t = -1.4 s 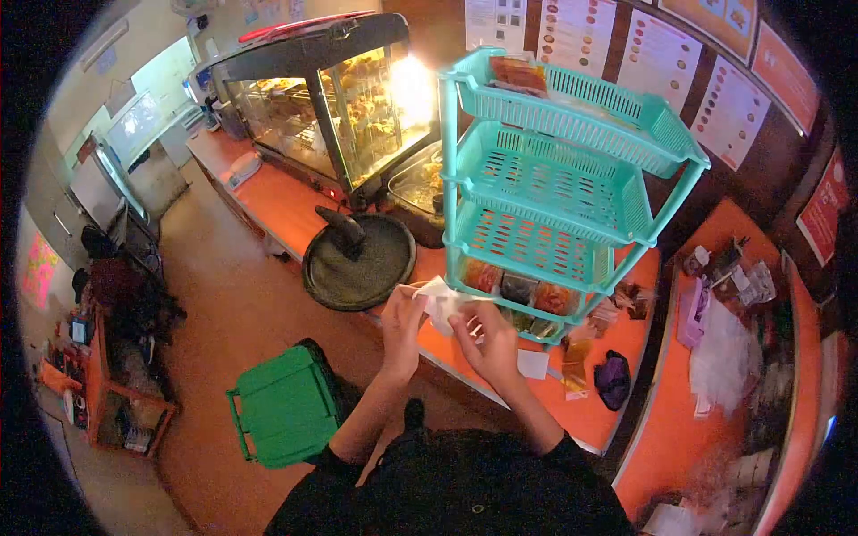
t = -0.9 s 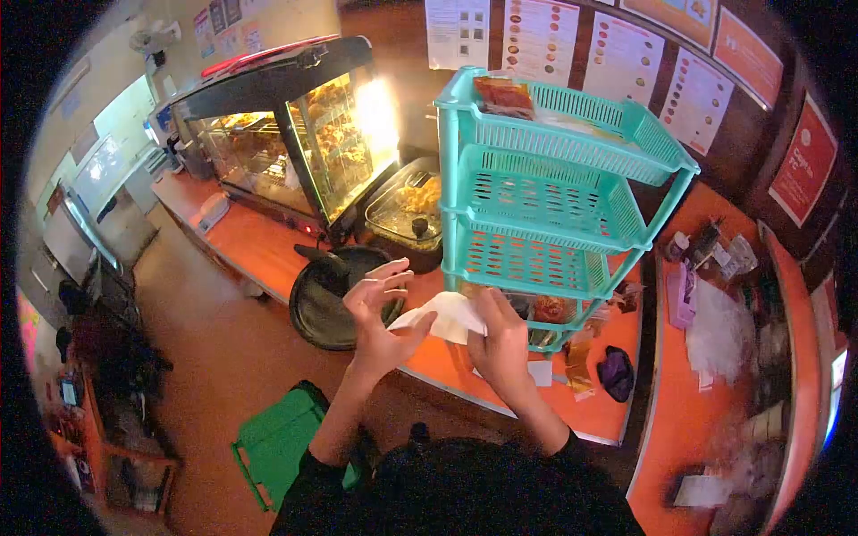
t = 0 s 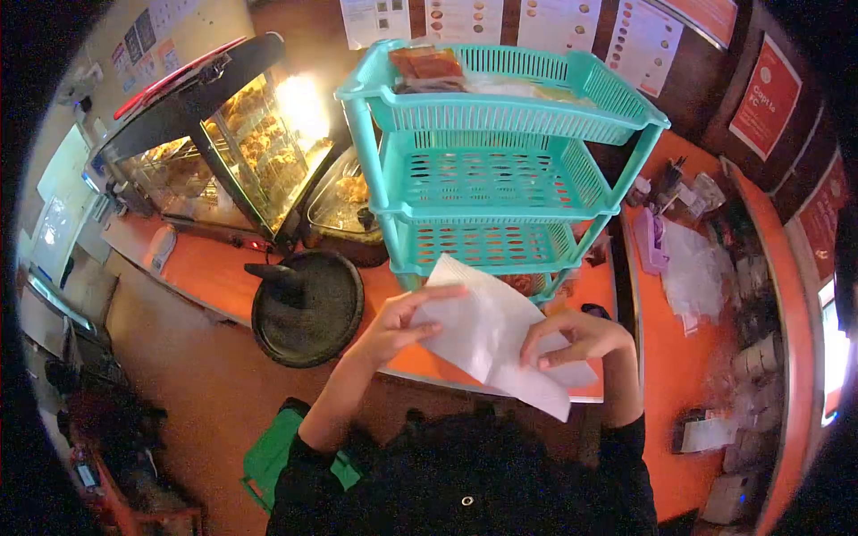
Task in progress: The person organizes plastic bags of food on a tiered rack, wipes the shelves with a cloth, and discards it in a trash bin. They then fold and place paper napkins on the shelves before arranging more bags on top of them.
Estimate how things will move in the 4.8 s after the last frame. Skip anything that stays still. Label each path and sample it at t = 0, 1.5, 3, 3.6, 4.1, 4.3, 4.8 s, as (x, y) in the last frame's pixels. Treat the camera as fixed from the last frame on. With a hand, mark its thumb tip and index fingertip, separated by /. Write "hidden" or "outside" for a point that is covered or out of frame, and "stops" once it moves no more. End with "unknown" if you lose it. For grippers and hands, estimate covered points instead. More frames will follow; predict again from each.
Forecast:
white paper napkin: (493, 335) (490, 240) (478, 241) stops
white paper napkin: (520, 355) (520, 355) (467, 361) (459, 353) (427, 337) (430, 321) (409, 334)
left hand: (441, 334)/(461, 295) (456, 233)/(437, 211) (457, 359)/(461, 359) (424, 337)/(430, 337) (409, 333)/(419, 330) (395, 328)/(403, 323) (427, 341)/(425, 336)
right hand: (538, 367)/(529, 357) (498, 320)/(507, 319) (468, 359)/(487, 364) (498, 343)/(504, 334) (433, 347)/(441, 337) (436, 339)/(444, 338) (436, 336)/(440, 329)

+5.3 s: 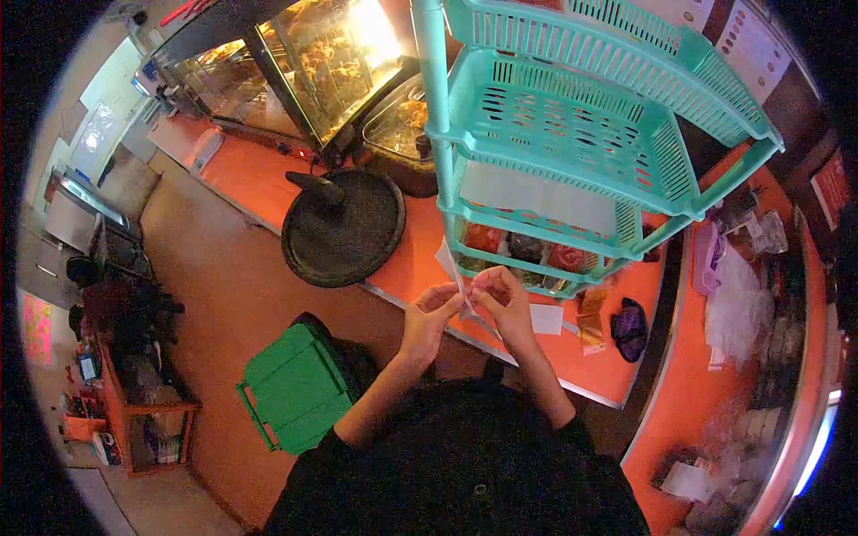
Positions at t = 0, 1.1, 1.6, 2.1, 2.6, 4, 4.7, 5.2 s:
white paper napkin: (460, 288) (469, 323) (519, 327) (520, 301) (557, 217) (554, 209) stops
white paper napkin: (546, 319) (546, 319) (546, 319) (546, 319) (546, 319) (533, 318) (522, 315) (551, 318)
left hand: (458, 297)/(460, 287) (435, 289)/(403, 249) (457, 289)/(470, 273) (466, 272)/(507, 234) (499, 200)/(513, 159) (517, 315)/(518, 311) (511, 317)/(512, 311) (536, 324)/(540, 304)
right hand: (474, 292)/(479, 284) (492, 310)/(481, 295) (554, 298)/(536, 299) (566, 357)/(556, 347) (613, 229)/(618, 199) (519, 328)/(534, 316) (522, 319)/(525, 316) (563, 302)/(555, 306)

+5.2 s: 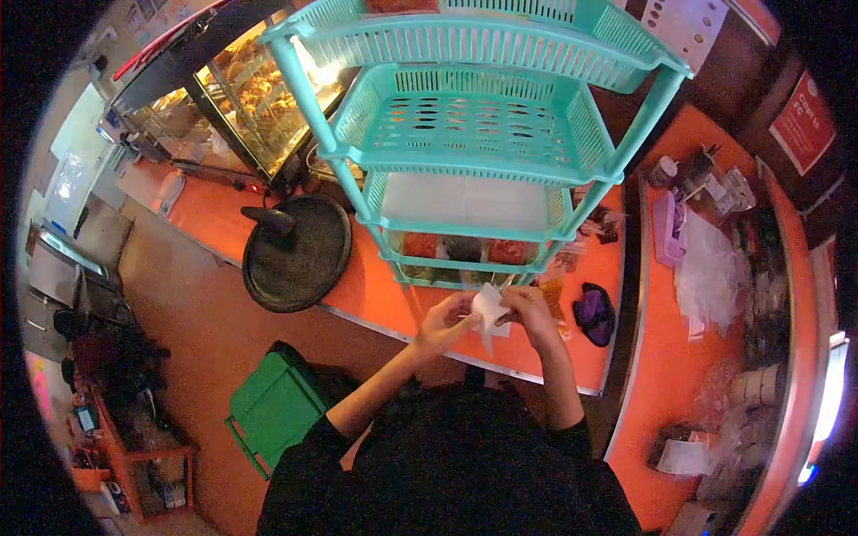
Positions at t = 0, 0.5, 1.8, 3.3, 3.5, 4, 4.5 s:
white paper napkin: (488, 312) (437, 302) (503, 319) (448, 305) (465, 229) (464, 190) (468, 190)
left hand: (477, 321)/(480, 300) (432, 301)/(435, 295) (470, 331)/(463, 318) (391, 288)/(387, 259) (415, 218)/(413, 183) (426, 183)/(413, 147) (466, 184)/(437, 152)
right hand: (503, 295)/(496, 301) (454, 318)/(455, 317) (535, 311)/(541, 306) (545, 291)/(544, 272) (530, 232)/(532, 211) (502, 177)/(508, 158) (468, 189)/(497, 164)

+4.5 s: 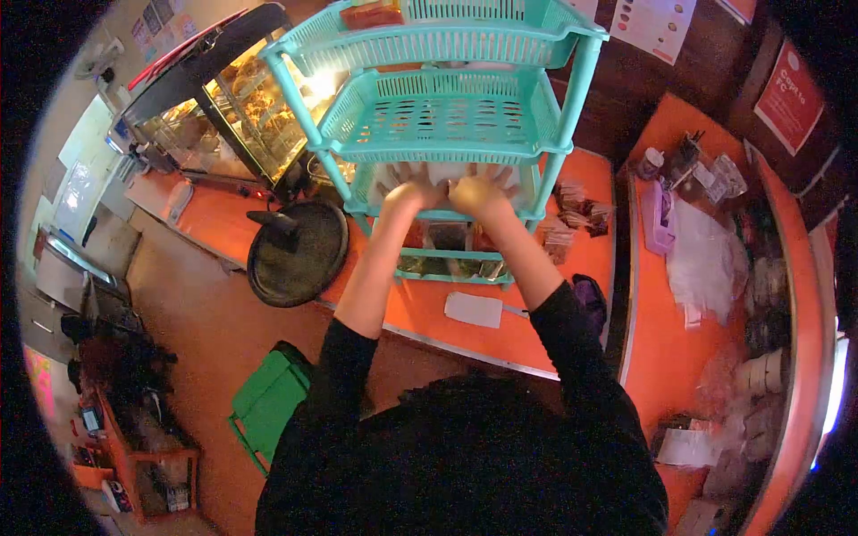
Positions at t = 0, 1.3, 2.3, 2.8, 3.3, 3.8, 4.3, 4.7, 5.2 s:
bunch of small clear food bags: (555, 241) (555, 241) (586, 263) (594, 227) (581, 249) (552, 281) (533, 301) (536, 299) (535, 283)
left hand: (447, 178)/(421, 151) (484, 197)/(476, 181) (605, 258)/(598, 219) (620, 207)/(633, 204) (598, 231)/(605, 236) (567, 246)/(580, 255) (553, 300)/(560, 296) (542, 278)/(560, 281) (544, 268)/(553, 275)
right hand: (447, 180)/(475, 158) (572, 255)/(582, 237) (620, 251)/(614, 241) (642, 238)/(646, 239) (603, 262)/(602, 262) (587, 266)/(594, 261) (571, 231)/(581, 224) (564, 235)/(576, 231) (565, 235)/(570, 235)

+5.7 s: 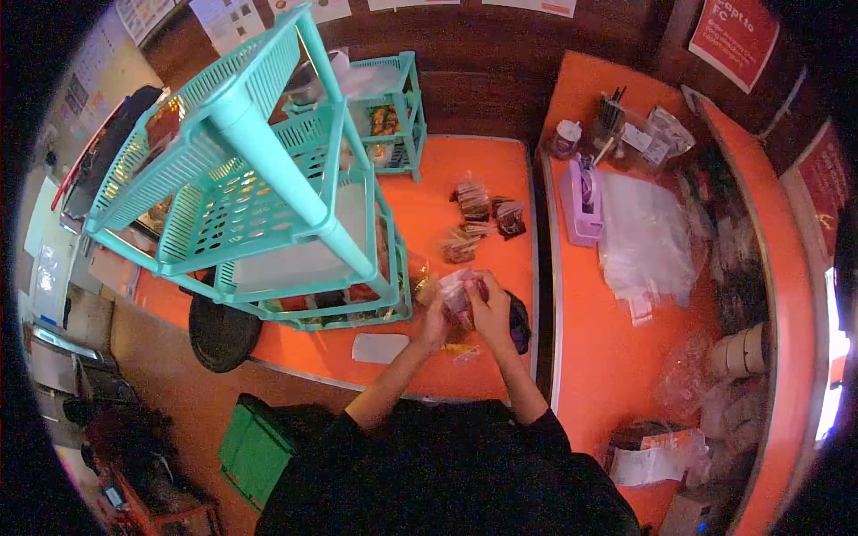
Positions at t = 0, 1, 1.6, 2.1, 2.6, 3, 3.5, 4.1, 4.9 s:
bunch of small clear food bags: (460, 295) (437, 303) (444, 293) (443, 299) (428, 324) (441, 332) (441, 327) (434, 328) (433, 317)
small clear bag of brown food: (459, 248) (459, 248) (459, 248) (459, 248) (457, 251) (475, 274) (472, 276) (469, 281) (472, 267)
left hand: (437, 283)/(463, 280) (422, 294)/(440, 287) (426, 283)/(441, 278) (434, 294)/(444, 290) (417, 314)/(432, 306) (430, 324)/(443, 323) (430, 317)/(443, 312) (424, 317)/(435, 307) (414, 312)/(425, 298)
right hand: (471, 282)/(470, 280) (475, 250)/(477, 248) (457, 267)/(455, 267) (457, 278)/(459, 264) (464, 249)/(464, 238) (479, 262)/(491, 249) (479, 271)/(490, 270) (479, 272)/(486, 270) (442, 292)/(440, 293)

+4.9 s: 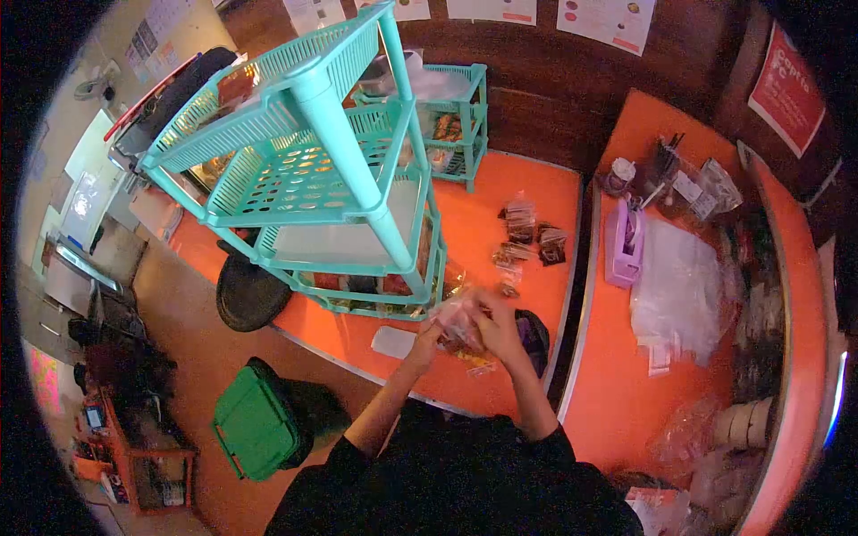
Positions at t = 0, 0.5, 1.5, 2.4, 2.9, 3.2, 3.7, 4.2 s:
bunch of small clear food bags: (459, 323) (452, 319) (457, 322) (447, 333) (427, 342) (420, 344) (349, 352) (279, 299)
left hand: (442, 315)/(455, 305) (441, 312)/(459, 305) (444, 317)/(447, 295) (431, 324)/(438, 303) (417, 334)/(427, 310) (409, 336)/(421, 315) (346, 354)/(354, 319) (254, 312)/(233, 271)
right hand: (472, 301)/(471, 301) (459, 308)/(468, 300) (464, 332)/(472, 327) (465, 334)/(463, 336) (436, 346)/(440, 347) (427, 343)/(429, 348) (362, 355)/(359, 323) (281, 291)/(275, 281)

